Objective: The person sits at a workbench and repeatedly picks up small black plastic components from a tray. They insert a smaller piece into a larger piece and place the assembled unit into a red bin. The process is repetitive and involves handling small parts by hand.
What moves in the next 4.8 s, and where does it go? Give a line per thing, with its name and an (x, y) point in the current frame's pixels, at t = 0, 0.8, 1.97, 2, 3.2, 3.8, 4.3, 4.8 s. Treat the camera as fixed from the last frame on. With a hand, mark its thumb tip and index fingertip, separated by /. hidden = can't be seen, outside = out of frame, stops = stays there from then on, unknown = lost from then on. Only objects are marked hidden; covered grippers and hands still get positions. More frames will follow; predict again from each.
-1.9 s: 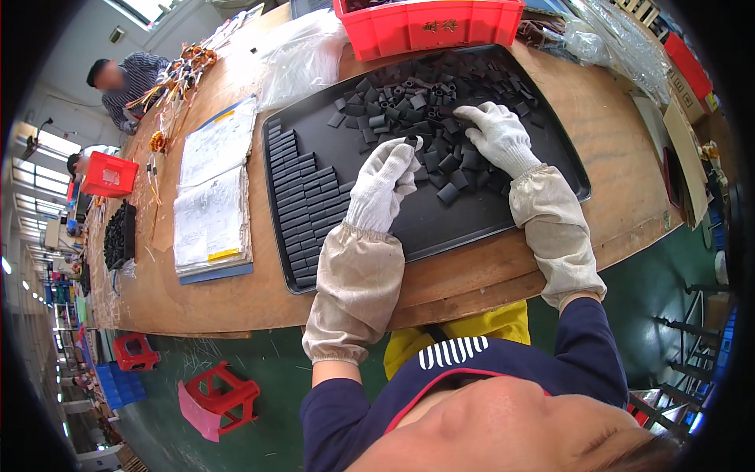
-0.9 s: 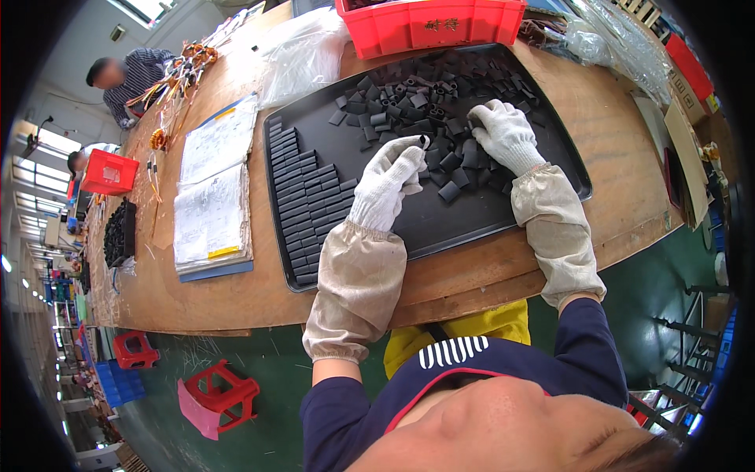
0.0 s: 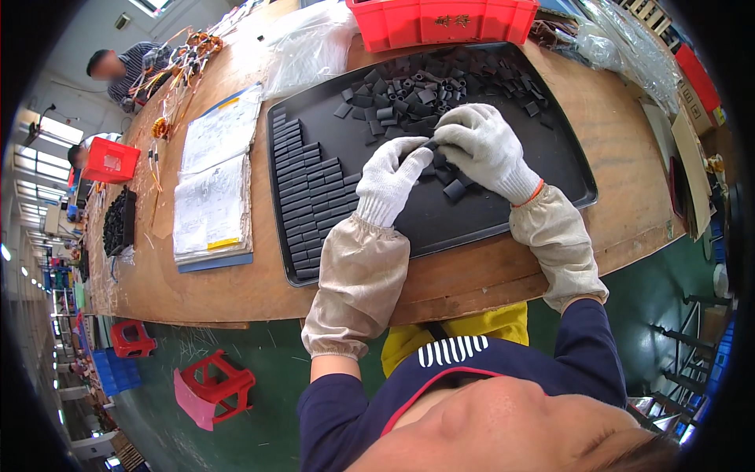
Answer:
black plastic sleeve: (427, 145) (398, 200) hidden hidden hidden hidden hidden hidden
small black plastic tube: (434, 143) (406, 195) hidden hidden hidden hidden hidden hidden
small black plastic tube: hidden hidden hidden hidden hidden (433, 127) (437, 140) (437, 144)
left hand: (426, 153)/(423, 145) (335, 122)/(362, 112) (432, 150)/(434, 144) (429, 148)/(433, 144) (425, 155)/(422, 141) (419, 147)/(430, 145) (421, 152)/(422, 144) (427, 152)/(427, 142)
right hand: (448, 147)/(443, 137) (418, 200)/(404, 190) (440, 146)/(432, 137) (443, 141)/(435, 130) (445, 144)/(433, 134) (447, 140)/(437, 126) (446, 144)/(441, 133) (441, 152)/(436, 138)

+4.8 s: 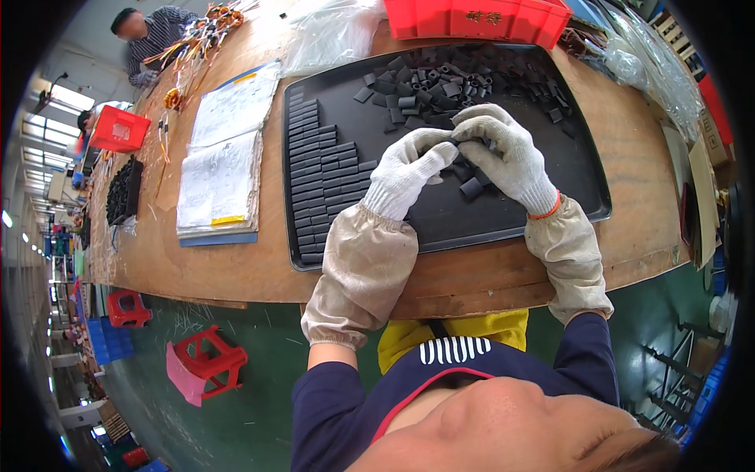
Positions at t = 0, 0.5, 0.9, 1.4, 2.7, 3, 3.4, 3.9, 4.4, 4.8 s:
black plastic sleeve: (452, 140) (416, 178) (392, 203) (393, 208) hidden hidden hidden hidden hidden hidden
black plastic sleeve: hidden hidden hidden hidden (425, 131) (427, 134) (431, 133) (445, 139) (442, 148) (443, 146)
small black plastic tube: hidden hidden hidden hidden hidden hidden hidden (492, 118) (451, 142) (448, 142)
left hand: (449, 147)/(449, 136) (404, 201)/(395, 193) (375, 118)/(395, 110) (367, 114)/(401, 111) (414, 135)/(424, 132) (416, 135)/(423, 133) (421, 136)/(430, 131) (436, 149)/(438, 139) stops
right hand: (462, 148)/(459, 134) (455, 154)/(453, 143) (432, 212)/(406, 199) (430, 213)/(399, 204) (502, 117)/(489, 108) (509, 124)/(504, 118) (495, 127)/(487, 110) (491, 124)/(492, 112) (458, 147)/(454, 137) (458, 150)/(451, 142)

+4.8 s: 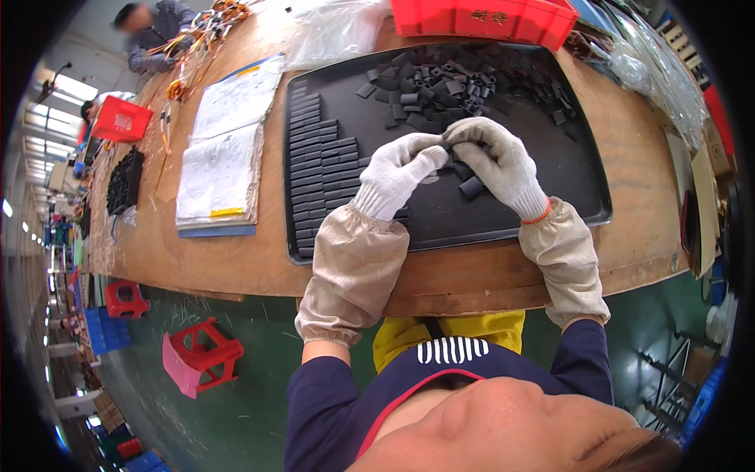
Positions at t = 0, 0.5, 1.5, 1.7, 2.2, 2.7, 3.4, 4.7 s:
black plastic sleeve: (444, 143) (341, 124) hidden hidden hidden hidden hidden hidden
black plastic sleeve: hidden hidden hidden (456, 144) (431, 123) (443, 140) (461, 136) (442, 132)
left hand: (438, 150)/(442, 142) (339, 129)/(335, 117) (467, 180)/(464, 140) (451, 154)/(452, 139) (433, 124)/(441, 123) (419, 119)/(451, 126) (435, 138)/(452, 133) (433, 136)/(442, 131)
right hand: (459, 148)/(452, 140) (488, 113)/(482, 104) (486, 109)/(482, 100) (481, 111)/(479, 101) (463, 137)/(456, 113) (466, 139)/(459, 123) (485, 132)/(478, 126) (483, 144)/(483, 134)

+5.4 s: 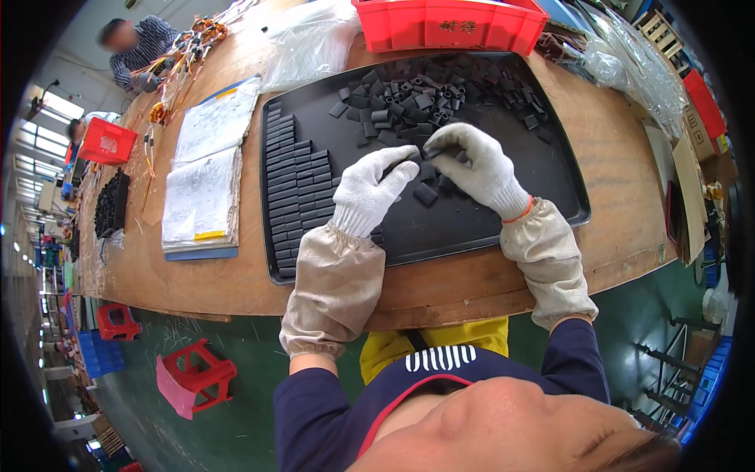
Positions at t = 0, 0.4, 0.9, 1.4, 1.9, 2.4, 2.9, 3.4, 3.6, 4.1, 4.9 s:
black plastic sleeve: (415, 157) (417, 159) (420, 160) (344, 159) hidden hidden hidden hidden hidden hidden hidden
black plastic sleeve: hidden hidden hidden hidden (434, 147) (415, 153) (417, 159) (416, 156) (405, 151) (418, 161) (420, 167)
small black plastic tube: hidden hidden hidden hidden hidden hidden hidden hidden (459, 125) (436, 149) (426, 166)
left hand: (412, 167)/(410, 149) (413, 167)/(415, 154) (416, 168)/(419, 159) (342, 166)/(337, 155) (356, 145)/(364, 135) (406, 150)/(416, 141) (401, 153)/(427, 149) (406, 160)/(416, 158) (398, 158)/(404, 153) (416, 169)/(415, 159) (413, 173)/(409, 157)
right hand: (440, 159)/(434, 144) (438, 161)/(430, 145) (434, 169)/(429, 154) (430, 169)/(424, 148) (435, 161)/(428, 140) (423, 183)/(417, 167) (431, 175)/(426, 162) (457, 135)/(452, 120) (464, 135)/(463, 122) (445, 153)/(435, 139) (433, 176)/(429, 160)

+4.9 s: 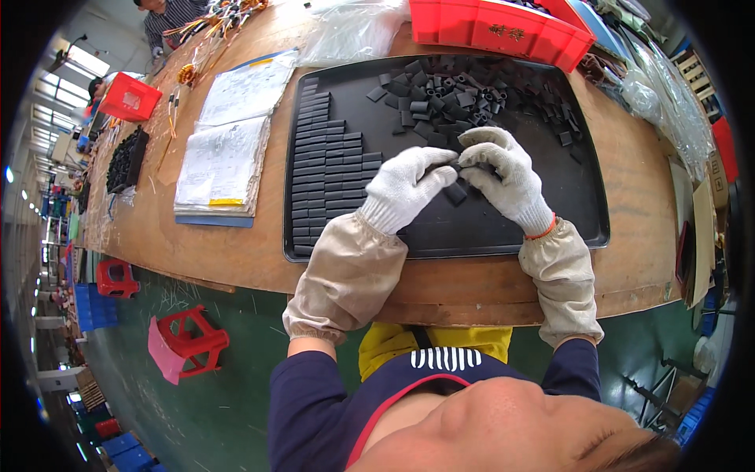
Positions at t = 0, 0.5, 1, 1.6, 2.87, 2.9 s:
black plastic sleeve: (455, 194) (455, 194) (458, 186) (461, 174) (444, 158) (446, 158)
left hand: (447, 168)/(445, 152) (363, 152)/(368, 138) (404, 146)/(405, 124) (458, 186)/(457, 173) (437, 169)/(437, 156) (437, 170)/(438, 156)
right hand: (466, 175)/(465, 158) (461, 172)/(458, 163) (467, 194)/(457, 179) (467, 179)/(461, 168) (469, 158)/(466, 141) (467, 161)/(463, 144)

